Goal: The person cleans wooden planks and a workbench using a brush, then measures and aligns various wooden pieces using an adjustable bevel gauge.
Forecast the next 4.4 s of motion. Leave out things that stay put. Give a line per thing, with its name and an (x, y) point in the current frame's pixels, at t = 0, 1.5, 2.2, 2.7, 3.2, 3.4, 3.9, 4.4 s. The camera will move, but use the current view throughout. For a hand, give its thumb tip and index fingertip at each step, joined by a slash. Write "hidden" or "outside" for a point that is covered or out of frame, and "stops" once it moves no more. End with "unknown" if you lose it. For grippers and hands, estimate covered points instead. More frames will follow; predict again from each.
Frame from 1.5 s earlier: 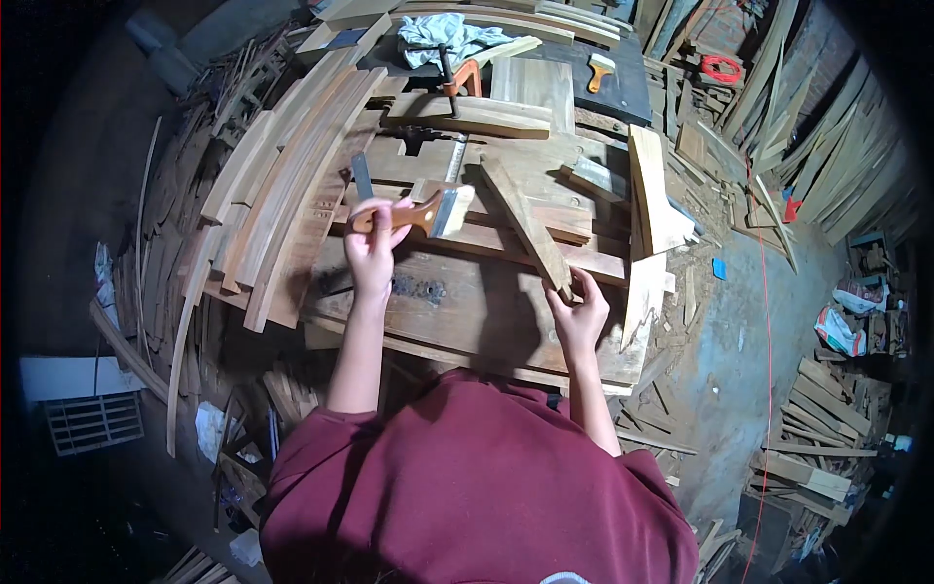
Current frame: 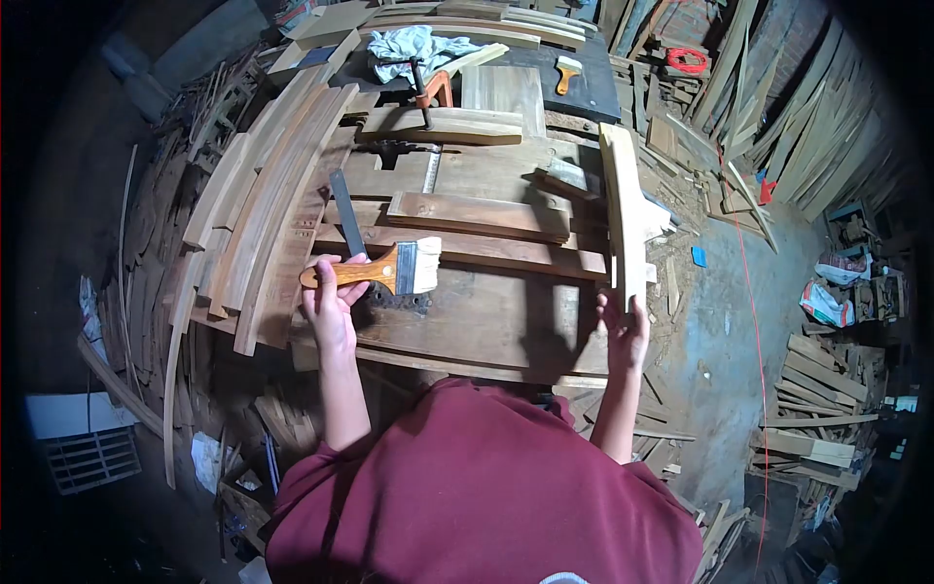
wide paintbrush with wooden handle: (382, 270) (390, 282) (365, 298) (384, 281) (407, 253) (465, 227) (498, 161) (504, 292)
brown wooden plank with knot and slotted ends: (479, 215) (465, 216) (461, 214) (487, 241) (511, 242) (516, 250) (514, 248) (508, 236)
left hand: (319, 261)/(335, 257) (321, 277)/(339, 272) (301, 301)/(317, 294) (321, 279)/(337, 275) (366, 249)/(366, 242) (444, 225)/(447, 219) (516, 161)/(512, 152) (496, 290)/(505, 281)
right hand: (636, 300)/(620, 287) (507, 217)/(519, 203) (502, 231)/(515, 197) (505, 269)/(533, 246) (563, 295)/(563, 307) (546, 301)/(550, 312) (527, 324)/(523, 324) (545, 305)/(503, 310)

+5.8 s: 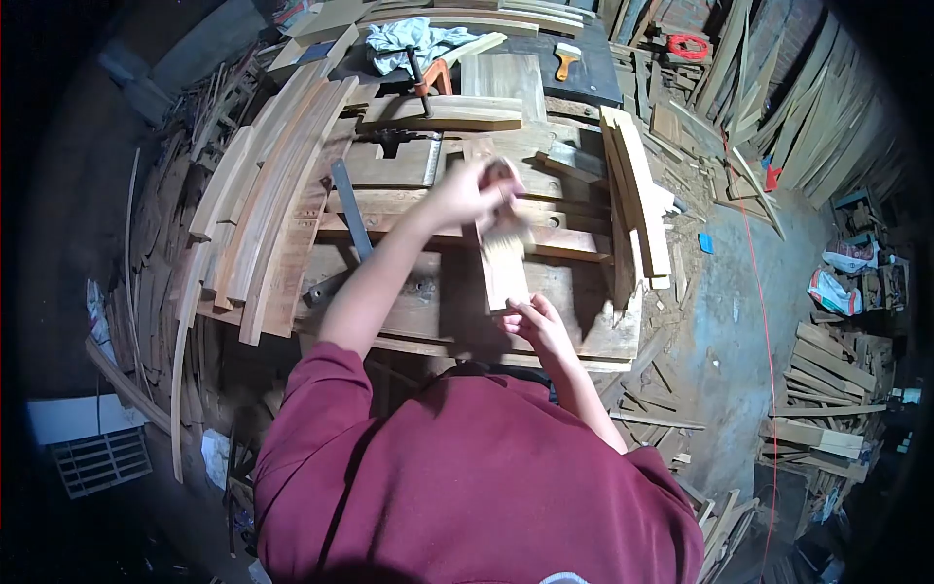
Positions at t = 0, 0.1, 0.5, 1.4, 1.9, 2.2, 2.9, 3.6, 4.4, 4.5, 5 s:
wide paintbrush with wooden handle: (502, 207) (484, 151) (505, 261) (408, 214) stops
pale curved wooden plank: (644, 190) (644, 190) (644, 190) (644, 190) (644, 190) (644, 190) (640, 183) (653, 153) (613, 176) (615, 173) (658, 185)
brown wooden plank with knot and slotted ends: (495, 231) (496, 224) (493, 215) (492, 220) (512, 228) (508, 232) (519, 229) (462, 258) stops
left hand: (514, 185)/(512, 185) (491, 137)/(488, 138) (502, 279)/(518, 271) (441, 269)/(424, 234) (508, 246)/(485, 227) (529, 247)/(491, 234) (517, 251)/(504, 223) (474, 268)/(470, 246) (480, 265)/(470, 240) stops
right hand: (517, 301)/(515, 303) (517, 300)/(516, 302) (525, 302)/(519, 300) (513, 279)/(510, 280) (545, 316)/(557, 302) (536, 334)/(549, 311) (627, 200)/(655, 204) (665, 178)/(641, 171) (624, 149)/(614, 152) (629, 147)/(612, 149) (643, 186)/(644, 185)

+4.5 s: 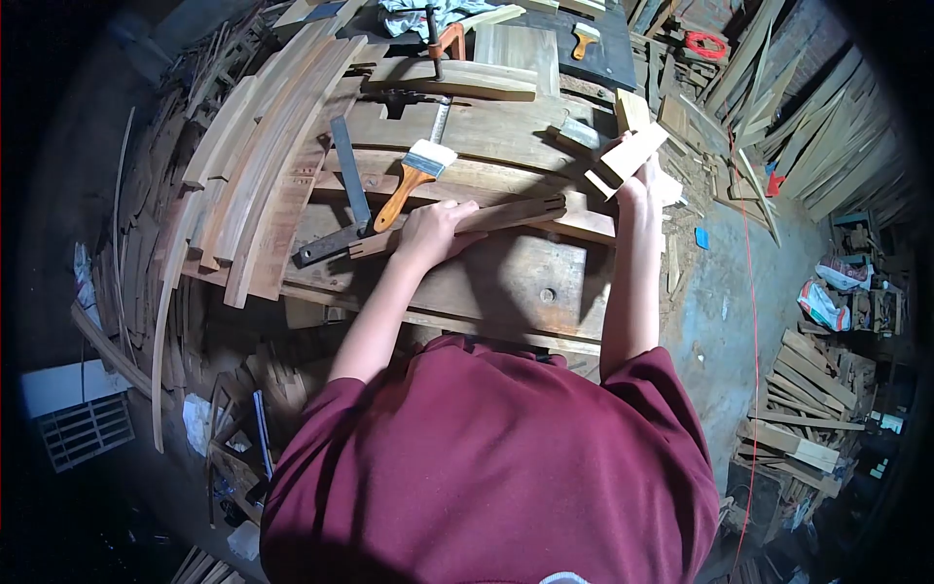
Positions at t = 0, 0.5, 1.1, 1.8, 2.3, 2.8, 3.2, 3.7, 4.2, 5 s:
pale curved wooden plank: (629, 156) (671, 174) (653, 165) stops
brown wooden plank with knot and slotted ends: (461, 223) (466, 223) (470, 229) (472, 230) (491, 210) (592, 194) (597, 186) (606, 192) stops
left hand: (482, 235)/(473, 209) (477, 240)/(475, 207) (474, 244)/(476, 216) (474, 236)/(464, 219) (499, 243)/(505, 215) (580, 179)/(572, 183) (580, 169)/(572, 170) (538, 188)/(541, 183) (381, 239)/(387, 232) (220, 234)/(204, 230)
right hand: (646, 133)/(629, 132) (657, 172)/(657, 172) (638, 163)/(670, 174) (489, 236)/(497, 213) (522, 267)/(544, 260) (583, 219)/(603, 225) (585, 243)/(617, 221) (631, 229)/(641, 218) (516, 231)/(523, 216) (485, 220)/(499, 188)

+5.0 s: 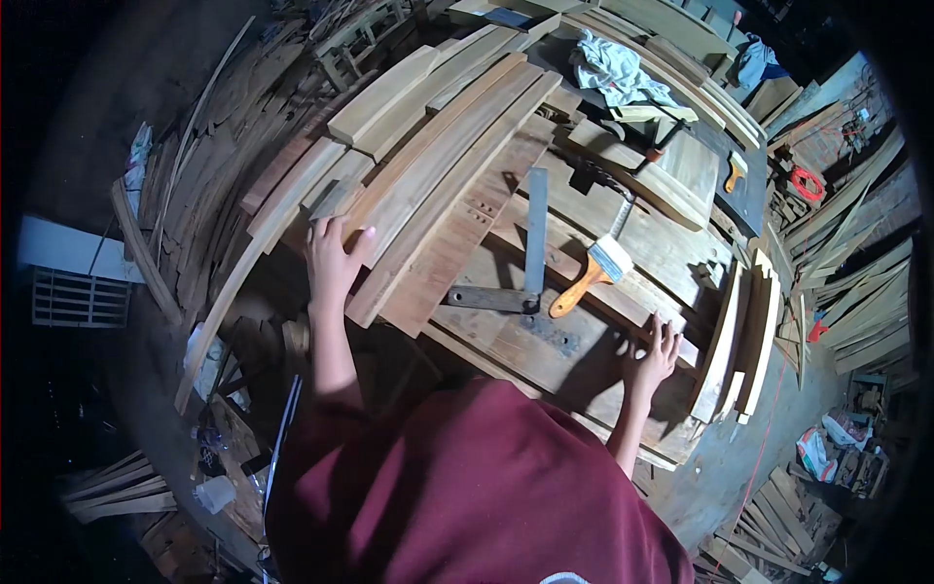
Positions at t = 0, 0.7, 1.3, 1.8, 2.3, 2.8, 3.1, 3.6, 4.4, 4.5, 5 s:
wide paintbrush with wooden handle: (594, 273) (594, 273) (594, 273) (594, 273) (598, 273) (596, 273) (596, 274) (597, 273) (584, 262) (576, 253) (649, 279)
small wooden block: (336, 196) (335, 197) (590, 267) (670, 354) (664, 395) (700, 402) (700, 402) (700, 402) (608, 353) (622, 345) (647, 313)
left hand: (369, 234)/(346, 217) (339, 211)/(316, 204) (545, 245)/(548, 245) (628, 345)/(618, 335) (587, 306)/(594, 279) (584, 301)/(594, 279) (584, 301)/(592, 279) (586, 298)/(593, 278) (568, 261)/(566, 254) (550, 247)/(551, 240) (656, 252)/(649, 252)
right hand: (634, 336)/(658, 315) (639, 336)/(657, 315) (637, 331)/(656, 318) (654, 348)/(648, 342) (633, 386)/(634, 374) (628, 383)/(648, 357) (810, 542)/(769, 552) (797, 573)/outside (608, 372)/(628, 346) (619, 366)/(641, 344) (634, 329)/(662, 315)

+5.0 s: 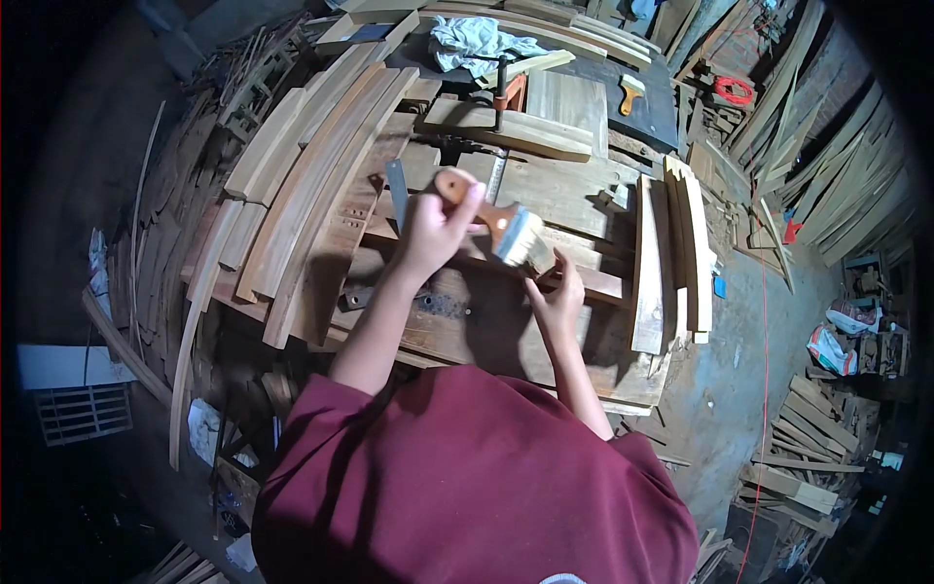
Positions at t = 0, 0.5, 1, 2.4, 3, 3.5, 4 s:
wide paintbrush with wooden handle: (495, 220) (535, 229) (449, 218) (389, 211) (443, 237) stops
small wooden block: (539, 258) (543, 258) (535, 240) (508, 259) (536, 271) (538, 281) (538, 272)
L-shaped bevel gauge with steel blade: (401, 210) (401, 210) (401, 210) (401, 210) (401, 210) (394, 241) (388, 244)
left hand: (477, 190)/(478, 193) (532, 204)/(520, 210) (444, 202)/(440, 207) (391, 201)/(390, 194) (429, 232)/(442, 208) (386, 218)/(388, 217) (386, 224)/(387, 220)
right hand: (528, 279)/(554, 254) (533, 284)/(557, 266) (520, 287)/(534, 261) (518, 278)/(533, 259) (564, 285)/(533, 278) (564, 293)/(535, 286) (565, 283)/(542, 279)

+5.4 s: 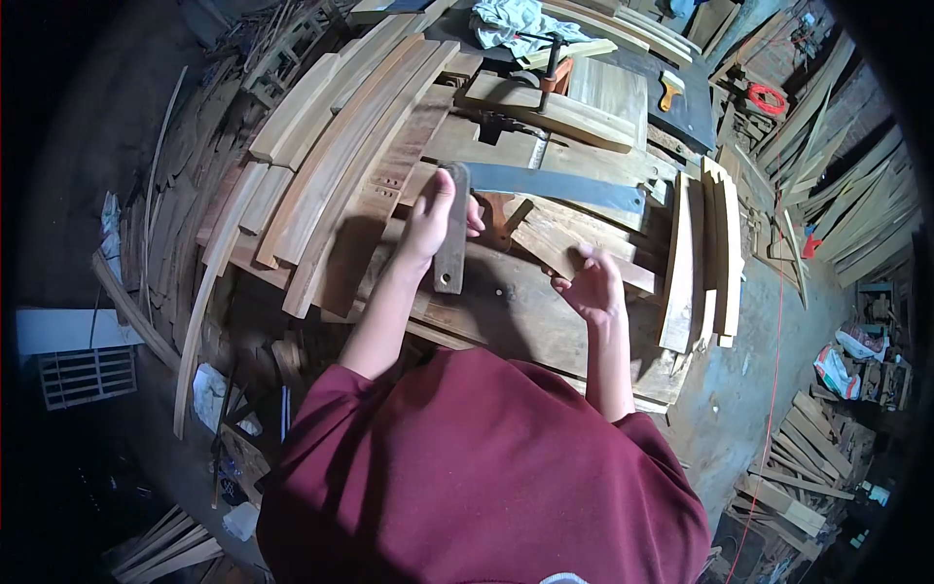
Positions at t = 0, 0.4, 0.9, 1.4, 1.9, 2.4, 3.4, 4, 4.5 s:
L-shaped bevel gauge with steel blade: (518, 181) (557, 206) (557, 201) (551, 197) (558, 197) (556, 198) (552, 198) (519, 185) (561, 203)
left hand: (443, 173)/(467, 196) (482, 182)/(492, 195) (493, 186)/(492, 199) (484, 185)/(484, 202) (489, 187)/(490, 199) (489, 191)/(487, 201) (481, 198)/(492, 208) (439, 195)/(457, 213) (497, 213)/(503, 208)
right hand: (581, 250)/(562, 233) (566, 256)/(571, 238) (563, 253)/(568, 240) (557, 250)/(557, 239) (560, 249)/(564, 242) (565, 248)/(566, 241) (585, 236)/(561, 223) (589, 239)/(571, 220) (580, 233)/(580, 217)

